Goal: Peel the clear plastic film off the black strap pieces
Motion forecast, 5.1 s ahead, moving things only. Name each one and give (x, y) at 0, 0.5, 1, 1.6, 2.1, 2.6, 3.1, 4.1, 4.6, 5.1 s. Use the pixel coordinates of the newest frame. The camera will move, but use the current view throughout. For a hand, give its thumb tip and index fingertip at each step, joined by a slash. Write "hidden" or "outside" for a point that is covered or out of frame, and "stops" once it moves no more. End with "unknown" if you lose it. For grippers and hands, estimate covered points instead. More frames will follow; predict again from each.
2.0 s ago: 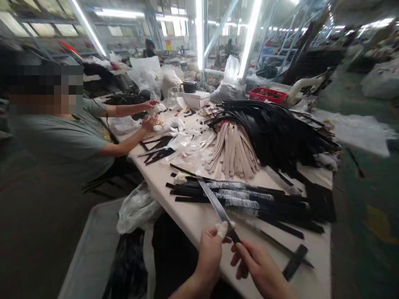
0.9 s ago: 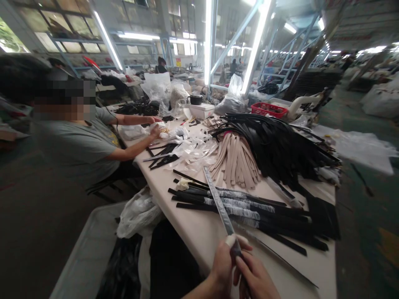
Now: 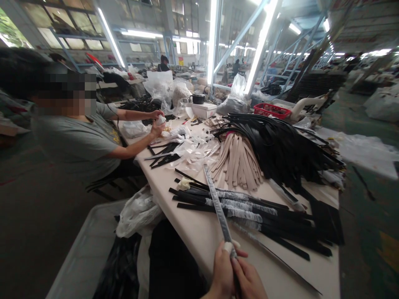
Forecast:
black strap with clear plastic sleeve: (229, 243) (232, 244) (224, 236) (219, 229) (224, 229) (254, 221) (241, 191) hidden hidden hidden
black strap: hidden hidden hidden hidden hidden hidden hidden (272, 142) (284, 166) (315, 227)
left hand: (228, 238)/(235, 243) (229, 234)/(235, 235) (217, 207)/(222, 209) (221, 210)/(228, 211) (235, 211)/(239, 215) (241, 239)/(243, 228) (231, 199)/(232, 185) (224, 194)/(225, 186) unknown
right hand: (233, 257)/(227, 269) (234, 255)/(232, 274) (235, 259)/(230, 262) (214, 171)/(213, 176) (243, 159)/(242, 162) (368, 151)/(366, 148) (287, 174)/(287, 173) (278, 153)/(279, 149) unknown

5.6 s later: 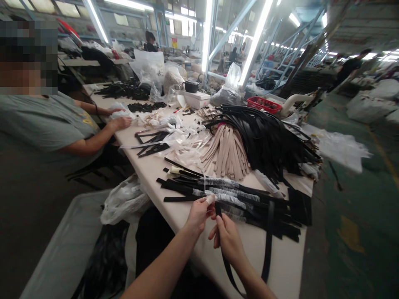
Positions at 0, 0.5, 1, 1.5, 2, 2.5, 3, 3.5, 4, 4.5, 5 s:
black strap: (232, 278) (238, 272) (222, 222) (226, 244) (224, 233) (245, 247) (236, 245) (227, 234) (231, 239) stops
clear plastic film sleeve: (206, 188) (214, 191) (215, 188) (214, 202) (207, 195) (235, 207) (225, 206) (215, 202) (220, 204) (211, 200) (209, 200)
left hand: (215, 196)/(214, 202) (220, 202)/(220, 211) unknown
right hand: (217, 215)/(213, 221) (217, 212)/(214, 222) (218, 210)/(214, 219) (222, 229)/(217, 237) (223, 232)/(219, 243) (241, 251)/(233, 243) (238, 251)/(228, 250) unknown

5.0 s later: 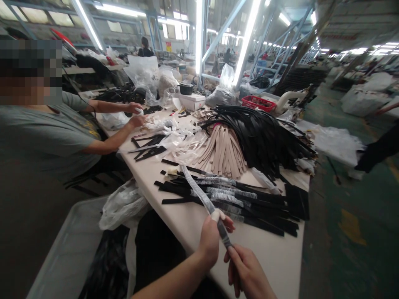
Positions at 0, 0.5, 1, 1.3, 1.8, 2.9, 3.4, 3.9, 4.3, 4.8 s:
black strap: (226, 239) (227, 237) (226, 234) (213, 230) (214, 242) (217, 242) (230, 190) (222, 182) hidden hidden
clear plastic film sleeve: (204, 200) (209, 200) (202, 194) (197, 195) (210, 223) (220, 241) (219, 193) (222, 182) hidden hidden
left hand: (219, 213)/(227, 222) (223, 219)/(230, 228) (235, 242)/(236, 249) (188, 185)/(198, 186) (205, 199)/(212, 203) (221, 215)/(225, 216) (207, 197)/(210, 188) (212, 186)/(211, 176) (202, 178)/(203, 172) (203, 151)/(204, 149)
right hand: (228, 244)/(225, 262) (226, 239)/(222, 254) (210, 201)/(210, 209) (205, 213)/(206, 220) unknown

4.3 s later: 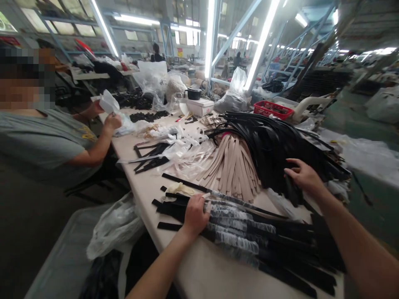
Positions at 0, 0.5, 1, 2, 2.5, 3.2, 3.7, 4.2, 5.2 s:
clear plastic film sleeve: hidden (202, 161) (250, 257) (233, 249) (233, 245) (225, 243) (213, 230) (221, 228) (225, 240)
left hand: (208, 202)/(210, 194) (211, 166)/(212, 164) (222, 240)/(235, 238) (191, 180)/(192, 180) (175, 175)/(174, 168) (235, 271)/(238, 266) (223, 243)/(221, 243) (233, 251)/(231, 246) (237, 276)/(242, 282)

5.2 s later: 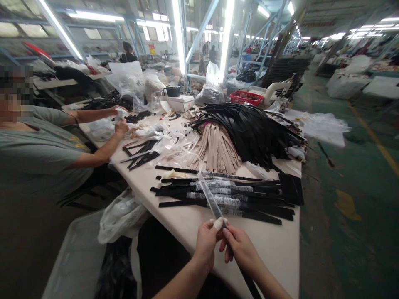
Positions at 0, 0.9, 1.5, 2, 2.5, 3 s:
black strap: (233, 253) (223, 238) (227, 242) (223, 239) (223, 237) (228, 242)
clear plastic film sleeve: (210, 198) (200, 194) (207, 193) (207, 195) stops
left hand: (219, 216)/(225, 221) (214, 213)/(220, 215) (218, 215)/(226, 217) (214, 214)/(221, 215) (217, 213)/(221, 213) (229, 239)/(231, 236)
right hand: (223, 230)/(220, 240) (220, 231)/(218, 243) (222, 232)/(220, 244) (221, 231)/(218, 245) (221, 231)/(218, 246) (215, 209)/(216, 218)

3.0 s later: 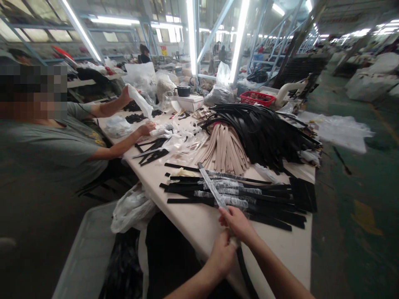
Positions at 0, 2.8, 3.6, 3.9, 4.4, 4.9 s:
black strap: (236, 243) (217, 190) hidden hidden hidden hidden
black strap: hidden hidden hidden hidden (229, 255) (236, 267)
clear plastic film sleeve: hidden hidden (159, 160) (161, 153) (199, 197) (207, 199)
left hand: (237, 240)/(239, 237) (212, 203)/(213, 191) (159, 166)/(162, 165) (161, 158)/(162, 154) (214, 217)/(212, 217) (209, 215)/(213, 214)

